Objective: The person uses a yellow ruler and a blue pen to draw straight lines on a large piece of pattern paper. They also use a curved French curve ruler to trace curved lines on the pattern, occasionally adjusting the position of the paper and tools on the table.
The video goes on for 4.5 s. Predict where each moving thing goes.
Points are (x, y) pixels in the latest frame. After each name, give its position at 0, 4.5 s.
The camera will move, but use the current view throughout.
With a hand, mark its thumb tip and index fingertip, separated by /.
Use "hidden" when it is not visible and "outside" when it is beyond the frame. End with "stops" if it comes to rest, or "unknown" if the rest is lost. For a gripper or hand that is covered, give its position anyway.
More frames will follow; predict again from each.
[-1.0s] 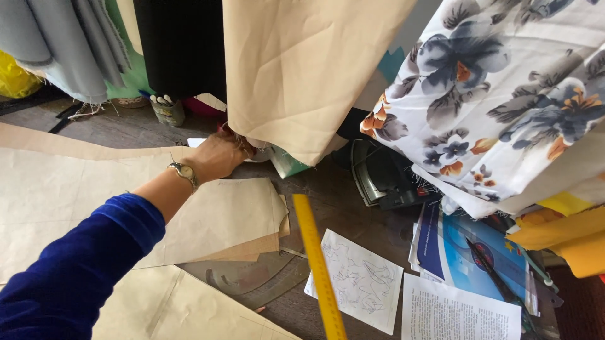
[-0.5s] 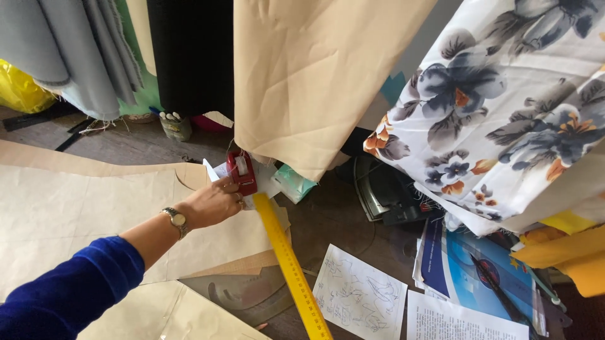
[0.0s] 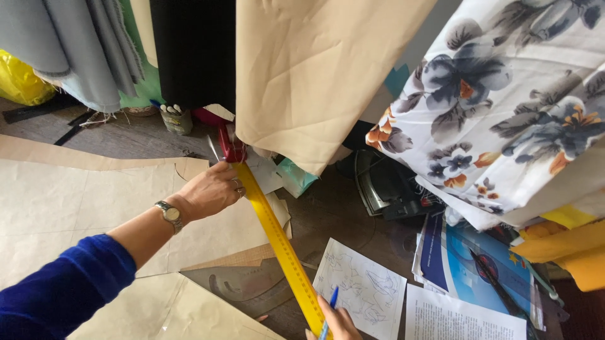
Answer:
yellow ruler: (282, 250) outside
blue pen: (329, 314) outside
red stapler: (230, 144) (304, 186)
left hand: (232, 195)/(236, 190) outside
right hand: (306, 338)/(319, 295) outside

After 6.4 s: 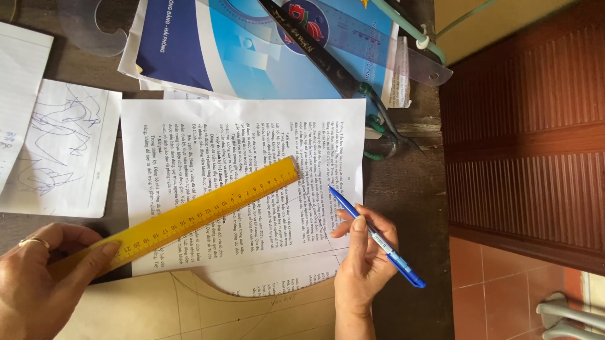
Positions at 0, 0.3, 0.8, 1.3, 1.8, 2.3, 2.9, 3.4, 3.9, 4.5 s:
blue pen: (376, 236) (368, 237) (346, 241) (293, 245) (296, 244) (310, 239) (310, 239) (311, 239) (310, 239) (323, 238)
left hand: (111, 245)/(102, 246) (109, 246)/(103, 247) (109, 246)/(102, 247) (114, 251)/(100, 252) (116, 250)/(101, 253) (114, 249)/(102, 253) (113, 250)/(101, 254) (114, 250)/(102, 254) (114, 250)/(102, 255) (95, 249)/(84, 249)
right hand: (359, 220)/(360, 212) (350, 221)/(351, 211) (317, 225)/(322, 216) (268, 232)/(266, 223) (272, 231)/(269, 223) (285, 225)/(286, 216) (285, 224)/(285, 216) (286, 224)/(285, 217) (286, 225)/(285, 218) (303, 225)/(297, 222)

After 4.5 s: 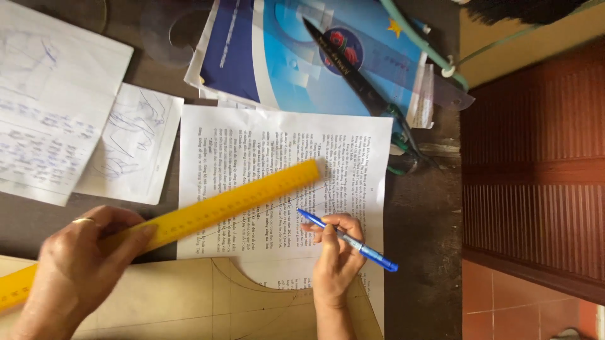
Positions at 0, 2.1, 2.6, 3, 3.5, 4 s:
yellow ruler: (147, 236) (142, 138) (142, 138) (142, 138) hidden hidden
blue pen: (347, 240) hidden (411, 269) (391, 108) (403, 120) (382, 98)
clear French curve ruler with pink markings: (380, 62) (380, 62) (380, 62) (380, 62) (353, 23) (369, 33)
left hand: (146, 231)/(135, 230) (176, 255)/(159, 221) (167, 50)/(162, 42) (161, 24)/(167, 25) outside outside

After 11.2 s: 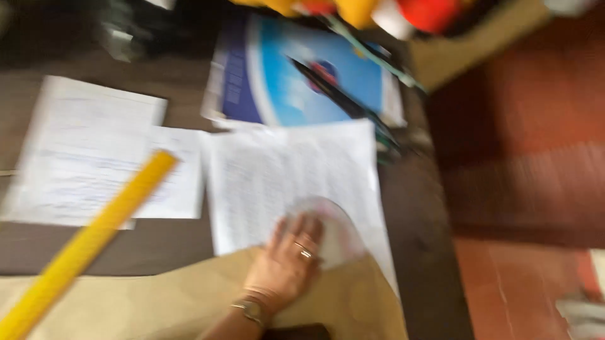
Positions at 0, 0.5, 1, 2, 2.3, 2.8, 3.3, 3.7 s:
blue pen: hidden hidden outside outside outside outside outside (381, 313)
clear French curve ruler with pink markings: (348, 255) (363, 283) (364, 285) (360, 278) (359, 279) (365, 284) (368, 279) (362, 267)

